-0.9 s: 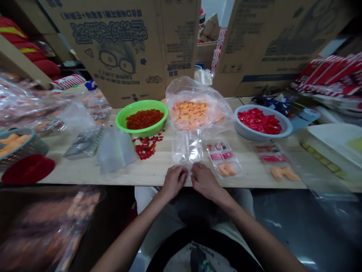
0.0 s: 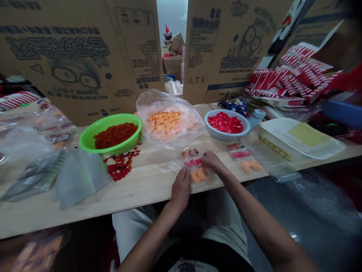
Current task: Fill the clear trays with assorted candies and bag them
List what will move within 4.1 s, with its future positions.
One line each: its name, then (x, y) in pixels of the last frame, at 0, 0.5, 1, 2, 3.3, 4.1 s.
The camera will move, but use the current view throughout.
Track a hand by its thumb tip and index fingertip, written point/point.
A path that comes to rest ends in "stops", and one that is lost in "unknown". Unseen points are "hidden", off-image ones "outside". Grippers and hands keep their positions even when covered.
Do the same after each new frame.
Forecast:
clear tray of assorted candies: (206, 171) (211, 174) (199, 201) (176, 190) (172, 192) (167, 179)
clear plastic packaging bag: (174, 162) (166, 166) (167, 169) (164, 168) (160, 162) (157, 164)
left hand: (184, 184)/(191, 169) (154, 180)/(160, 163) (162, 185)/(170, 168) (165, 204)/(169, 178) (168, 217)/(162, 207) (168, 206)/(165, 187)

